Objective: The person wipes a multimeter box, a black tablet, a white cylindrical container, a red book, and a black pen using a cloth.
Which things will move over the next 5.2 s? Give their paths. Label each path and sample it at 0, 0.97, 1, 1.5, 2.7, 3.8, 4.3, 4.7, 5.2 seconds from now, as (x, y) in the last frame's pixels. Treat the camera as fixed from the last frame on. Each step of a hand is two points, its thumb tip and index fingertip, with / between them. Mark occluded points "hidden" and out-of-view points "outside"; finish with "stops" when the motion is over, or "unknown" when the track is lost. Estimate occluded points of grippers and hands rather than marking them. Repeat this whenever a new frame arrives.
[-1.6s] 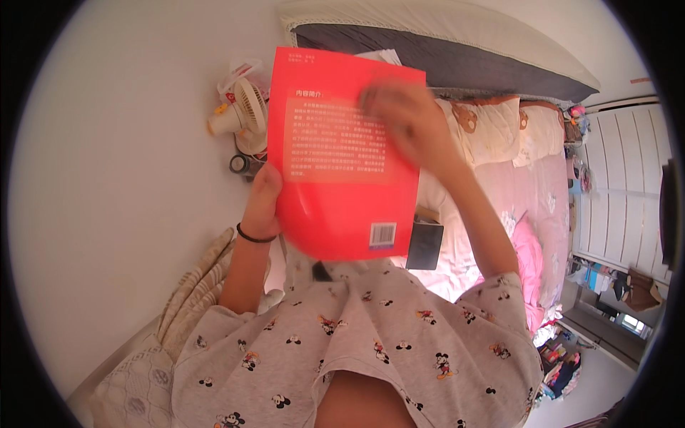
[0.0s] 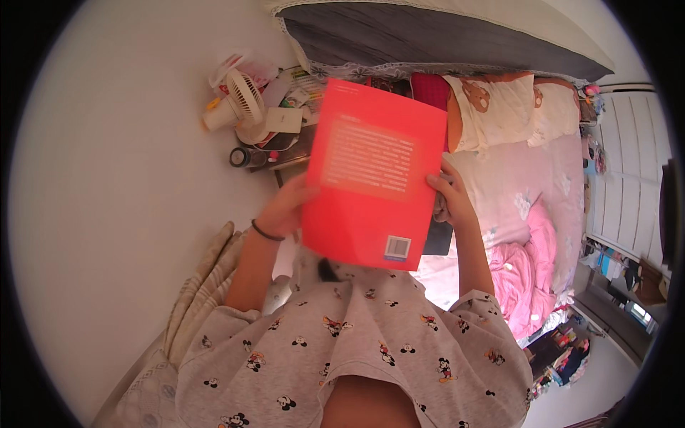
red book with white paper sheets: (372, 174) (408, 206) (411, 207) (422, 202) (412, 170) (408, 166) (403, 163) (398, 155) (391, 152)
gray cloth: (440, 203) (434, 244) (435, 244) hidden (397, 210) hidden (416, 159) (381, 165) (327, 127)
left hand: (318, 190)/(334, 175) (362, 224)/(361, 212) (363, 228)/(364, 213) (413, 223)/(409, 218) (406, 152)/(409, 145) (410, 140)/(410, 146) (385, 106)/(397, 121) (302, 139)/(309, 141) (309, 104)/(294, 92)
right hand: (434, 179)/(424, 156) (430, 216)/(431, 209) (431, 217)/(433, 211) (406, 242)/(413, 223) (406, 195)/(405, 198) (436, 168)/(439, 164) (408, 164)/(412, 155) (382, 165)/(380, 154) (334, 126)/(326, 116)

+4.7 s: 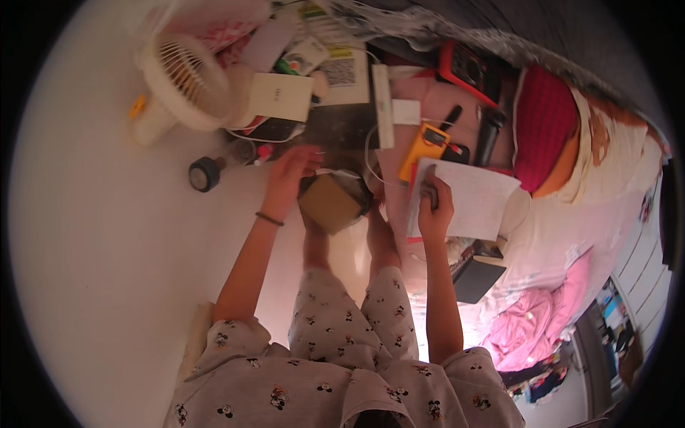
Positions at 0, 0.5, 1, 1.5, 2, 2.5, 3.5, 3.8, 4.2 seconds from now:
gray cloth: (430, 193) (349, 128) (365, 115) (317, 123) (285, 183) (356, 180) (309, 170) (319, 149) (365, 143)
small white and green box: (303, 58) (313, 54) (300, 64) (310, 149) (311, 155) (314, 182) (303, 165) (312, 179) (287, 161)
left hand: (302, 148)/(317, 145) (326, 66)/(299, 44) (310, 67)/(290, 47) (280, 138)/(312, 124) (284, 154)/(317, 148) (298, 171)/(308, 146) (291, 164)/(305, 130) (317, 185)/(318, 149) (289, 163)/(307, 137)
right hand: (431, 192)/(432, 173) (363, 128)/(350, 105) (371, 114)/(373, 93) (328, 158)/(306, 136) (306, 206)/(284, 192) (337, 168)/(340, 167) (324, 185)/(312, 170) (333, 167)/(324, 147) (362, 162)/(354, 142)

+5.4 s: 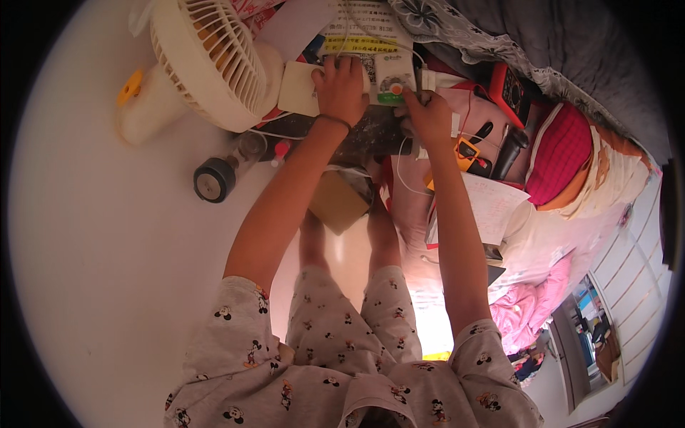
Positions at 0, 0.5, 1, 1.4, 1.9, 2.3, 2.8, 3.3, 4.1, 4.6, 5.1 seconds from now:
gray cloth: (410, 120) (422, 130) (359, 155) (394, 165) (409, 172) (432, 170) (386, 212) (370, 202) (393, 204) (398, 194) (403, 126)
small white rounded container: hidden (370, 94) (367, 135) (363, 176) (377, 187) (370, 186) (365, 193) (389, 184) (368, 194) (366, 194) (383, 121)
left hand: (365, 90)/(357, 57) (379, 106)/(367, 76) (328, 145)/(366, 125) (332, 175)/(376, 147) (339, 178)/(384, 156) (368, 192)/(378, 154) (341, 193)/(366, 157) (352, 177)/(390, 162) (337, 164)/(380, 159) (335, 156)/(356, 142) (361, 89)/(361, 98)
right hand: (404, 90)/(406, 101) (418, 130)/(423, 108) (384, 166)/(373, 140) (389, 174)/(383, 142) (407, 187)/(400, 151) (435, 181)/(428, 148) (402, 223)/(380, 199) (380, 217)/(363, 198) (395, 216)/(387, 185) (390, 203)/(389, 169) (384, 132)/(404, 112)

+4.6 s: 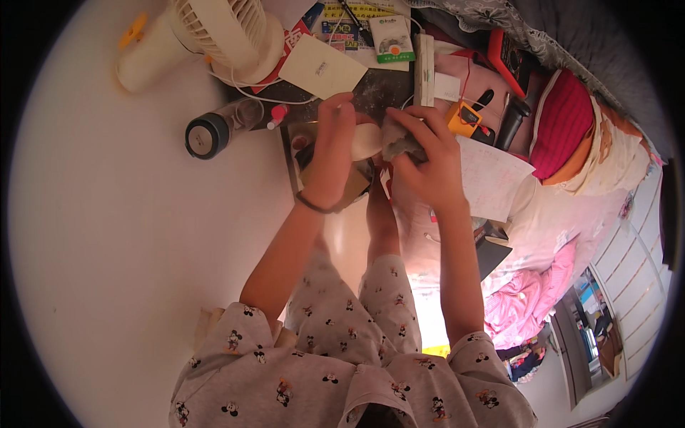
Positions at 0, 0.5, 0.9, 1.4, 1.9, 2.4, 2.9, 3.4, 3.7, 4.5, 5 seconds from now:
gray cloth: (399, 139) (402, 81) (398, 45) (396, 72) (380, 137) (350, 196) (336, 231) (353, 200) (340, 240) (339, 253) (351, 220)
small white rounded container: (365, 140) (381, 75) (388, 43) (394, 45) (394, 45) hidden hidden hidden hidden hidden hidden
black marker pen: (358, 22) (358, 22) (348, 14) (376, 30) (335, 132) (318, 204) (320, 203) (331, 202) (328, 192) (336, 203) (345, 210)
left hand: (331, 101)/(353, 93) (358, 50)/(357, 61) (370, 31)/(352, 43) (357, 64)/(363, 66) (325, 145)/(324, 123) (305, 158)/(335, 151) (301, 156)/(332, 152) (317, 148)/(358, 137) (310, 141)/(355, 129) (323, 153)/(361, 143) (333, 159)/(372, 149)
right hand: (391, 151)/(389, 111) (382, 86)/(401, 69) (381, 47)/(411, 49) (394, 73)/(403, 53) (373, 146)/(377, 121) (347, 201)/(352, 182) (339, 232)/(331, 221) (352, 207)/(348, 189) (344, 242)/(337, 228) (347, 258)/(341, 245) (358, 228)/(355, 214)

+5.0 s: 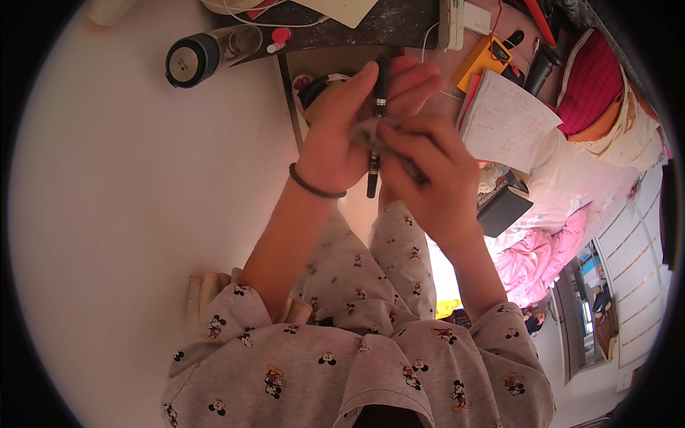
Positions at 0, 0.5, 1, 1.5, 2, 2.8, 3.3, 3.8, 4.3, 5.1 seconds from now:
gray cloth: (383, 142) (439, 140) (414, 146) (383, 135) (390, 110) (368, 189) (391, 99) (400, 167) (387, 94) (380, 200)
black marker pen: (378, 127) (376, 130) (376, 129) (372, 127) (378, 130) (363, 117) (379, 124) (370, 118) (383, 124) (360, 105)
left hand: (361, 64)/(409, 59) (366, 72)/(403, 59) (373, 77)/(403, 54) (359, 83)/(380, 47) (364, 82)/(378, 44) (346, 76)/(355, 36) (365, 85)/(381, 41) (357, 78)/(375, 34) (354, 72)/(366, 32) (332, 51)/(348, 26)
right hand: (392, 154)/(391, 134) (423, 138)/(421, 111) (410, 147)/(411, 125) (391, 144)/(389, 126) (386, 144)/(382, 120) (380, 200)/(371, 185) (394, 108)/(395, 85) (396, 173)/(391, 156) (398, 107)/(395, 83) (384, 201)/(373, 189)

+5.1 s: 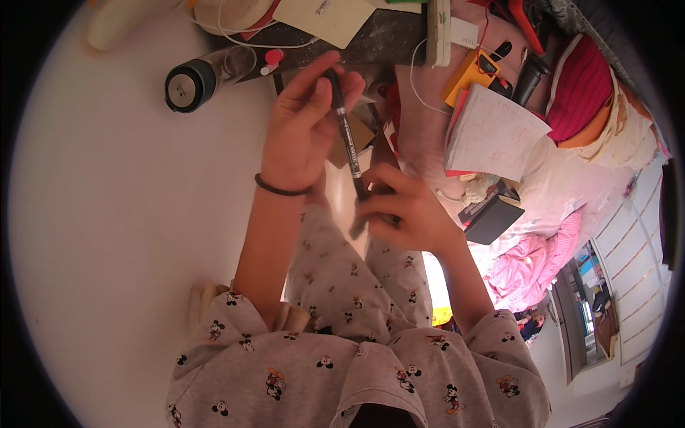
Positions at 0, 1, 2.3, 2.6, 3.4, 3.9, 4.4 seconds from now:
gray cloth: (369, 217) (450, 175) (442, 107) (359, 16) hidden hidden hidden
black marker pen: (347, 134) (445, 153) (507, 133) stops
flat cream box: (323, 15) (323, 15) (323, 15) (323, 15) (319, 5) (311, 7) (316, 3)
left hand: (321, 81)/(336, 54) (460, 127)/(464, 109) outside outside (320, 28)/(321, 1) (337, 48)/(322, 4) (333, 49)/(324, 5)
right hand: (373, 218)/(362, 207) (438, 163)/(439, 158) (440, 87)/(439, 89) (354, 8)/(362, 13) (351, 8)/outside (350, 16)/outside (348, 16)/outside

